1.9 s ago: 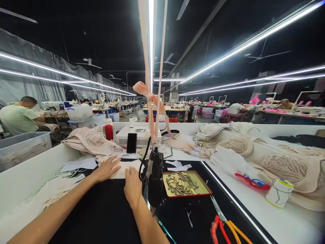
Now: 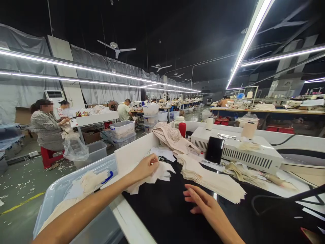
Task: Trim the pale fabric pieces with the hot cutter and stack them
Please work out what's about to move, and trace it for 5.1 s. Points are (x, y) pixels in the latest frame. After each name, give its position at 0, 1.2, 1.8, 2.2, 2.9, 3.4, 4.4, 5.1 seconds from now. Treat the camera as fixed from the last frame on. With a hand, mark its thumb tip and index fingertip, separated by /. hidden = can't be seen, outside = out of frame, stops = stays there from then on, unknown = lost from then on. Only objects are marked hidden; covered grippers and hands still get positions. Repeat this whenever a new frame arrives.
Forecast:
pale fabric piece: (148, 172) (172, 204) (168, 202) (169, 206) (173, 222) (195, 204) (215, 229) (191, 220)
left hand: (157, 163)/(158, 165) (179, 188)/(183, 202) (175, 183)/(176, 196) (176, 185)/(176, 200) (169, 210)/(166, 217) (160, 189)/(164, 197) (182, 193)/(183, 197) (158, 192)/(156, 198)
right hand: (188, 189)/(183, 187) (181, 194)/(177, 190) (178, 198)/(178, 184) (180, 196)/(179, 183) (195, 200)/(197, 191) (235, 227)/(225, 210) outside outside

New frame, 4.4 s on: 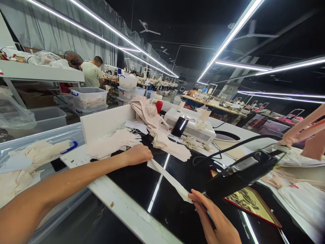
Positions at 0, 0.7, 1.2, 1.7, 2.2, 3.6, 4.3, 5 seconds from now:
black handheld hot cutter: (241, 174) (241, 174) (241, 174) (237, 177) (198, 156) (205, 148) (209, 149) (206, 148)
pale fabric piece: (169, 178) (156, 175) (154, 195) (148, 190) (145, 186) (141, 184) stops
left hand: (149, 158)/(149, 161) (130, 158)/(127, 163) (153, 191)/(153, 196) (164, 199)/(163, 204) (167, 206)/(165, 206) (164, 204)/(167, 207) (167, 198)/(165, 205) (163, 196)/(165, 204)
right hand: (195, 205)/(190, 193) (190, 210)/(178, 194) unknown

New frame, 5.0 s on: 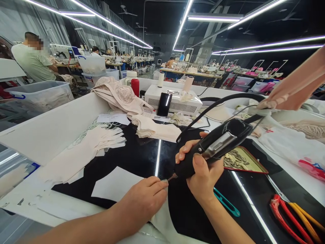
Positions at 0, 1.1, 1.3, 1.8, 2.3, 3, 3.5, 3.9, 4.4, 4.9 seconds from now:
black handheld hot cutter: (213, 149) (213, 148) (214, 148) (210, 148) (208, 147) (231, 162) (223, 163) (223, 161) stops
pale fabric piece: (131, 190) (131, 190) (131, 190) (131, 190) (131, 190) (127, 178) stops
left hand: (161, 192)/(165, 199) (156, 192)/(165, 198) (157, 191)/(167, 196) (161, 191)/(166, 196) (160, 191)/(168, 194) (161, 196)/(163, 201) (169, 195)/(172, 199) (171, 193)/(167, 197) (172, 195)/(172, 200) (175, 199)/(175, 201)
right hand: (193, 151)/(200, 140) (190, 149)/(201, 137) (192, 151)/(201, 135) (188, 152)/(196, 142) (185, 149)/(196, 141) (202, 164)/(211, 157) (196, 163)/(210, 162) (195, 162)/(209, 162) (194, 162)/(206, 161) (193, 161)/(204, 159)

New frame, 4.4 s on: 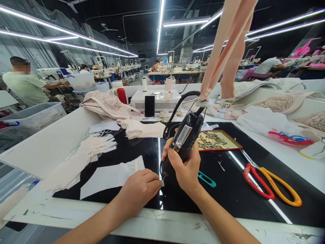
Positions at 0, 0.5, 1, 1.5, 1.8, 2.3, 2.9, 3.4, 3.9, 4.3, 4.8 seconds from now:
black handheld hot cutter: (182, 141) (183, 141) (183, 141) (182, 141) (187, 142) (185, 145) (187, 147) (189, 144) (176, 139) (174, 139) (183, 139)
left hand: (160, 183)/(162, 187) (162, 185)/(164, 188) (161, 185)/(163, 188) (162, 185)/(164, 188) (162, 185)/(164, 188) (163, 186)/(164, 188) (152, 183)/(154, 185) (154, 183)/(155, 186) (156, 183)/(155, 188) stops
right hand: (165, 147)/(174, 145) (164, 147)/(174, 144) (164, 146)/(174, 144) (165, 147)/(173, 144) (167, 147)/(177, 145) (166, 151)/(175, 147) (167, 152)/(178, 148) (171, 149)/(179, 135) (160, 144)/(170, 133) (158, 143)/(168, 132) (166, 146)/(177, 134)

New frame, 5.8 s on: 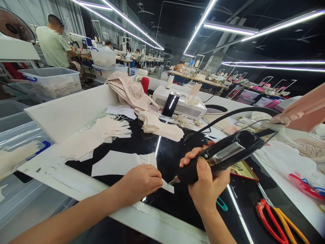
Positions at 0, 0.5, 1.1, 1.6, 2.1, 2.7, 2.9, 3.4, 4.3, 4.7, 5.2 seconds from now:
black handheld hot cutter: (221, 157) (218, 161) (229, 164) (227, 165) (227, 152) (213, 144) (208, 142) (196, 140) (198, 144) (194, 145) (193, 147)
pale fabric piece: (130, 164) (130, 164) (130, 165) (130, 165) (143, 165) (142, 184) (141, 183) (138, 182) stops
left hand: (163, 184)/(162, 188) (164, 184)/(163, 188) (162, 184)/(161, 188) (163, 185)/(162, 188) (146, 174)/(147, 177) (157, 173)/(164, 167) (155, 180)/(162, 171) (153, 182)/(160, 171) (155, 183)/(163, 171) (152, 182)/(164, 169) (152, 186)/(162, 169)
right hand: (198, 154)/(209, 145) (193, 159)/(203, 148) (202, 163)/(213, 152) (200, 161)/(211, 150) (204, 150)/(215, 146) (194, 143)/(202, 142) (191, 142)/(199, 140) (181, 141)/(189, 139) (181, 144)/(190, 139) (177, 146)/(185, 145) (173, 150)/(183, 145)

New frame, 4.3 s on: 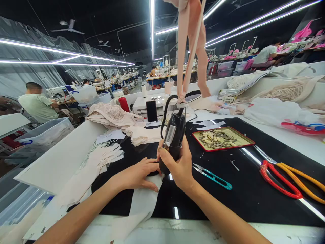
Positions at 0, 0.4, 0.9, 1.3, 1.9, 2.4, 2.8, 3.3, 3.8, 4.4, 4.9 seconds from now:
black handheld hot cutter: (172, 141) (169, 143) (169, 146) (172, 145) (184, 141) (183, 147) (191, 152) (190, 145) (167, 133) stops
pale fabric piece: (144, 201) (144, 201) (143, 202) (143, 202) (147, 191) (147, 194) (148, 198) (151, 200) (154, 199) (151, 200) (151, 200)
left hand: (160, 193)/(165, 178) (159, 194)/(166, 175) (159, 198)/(164, 175) (158, 196)/(165, 174) (144, 190)/(156, 195) (147, 173)/(158, 175) (148, 177)/(157, 179) (148, 181)/(159, 180) (150, 181)/(161, 180) (149, 180)/(159, 180) (150, 180)/(159, 180)
right hand: (157, 148)/(165, 140) (156, 151)/(163, 146) (152, 156)/(160, 148) (156, 152)/(164, 145) (167, 144)/(176, 140) (166, 153)/(173, 147) (173, 160)/(180, 148) (172, 154)/(179, 141) (154, 139)/(163, 129) (151, 141)/(158, 134) (152, 142)/(159, 135)

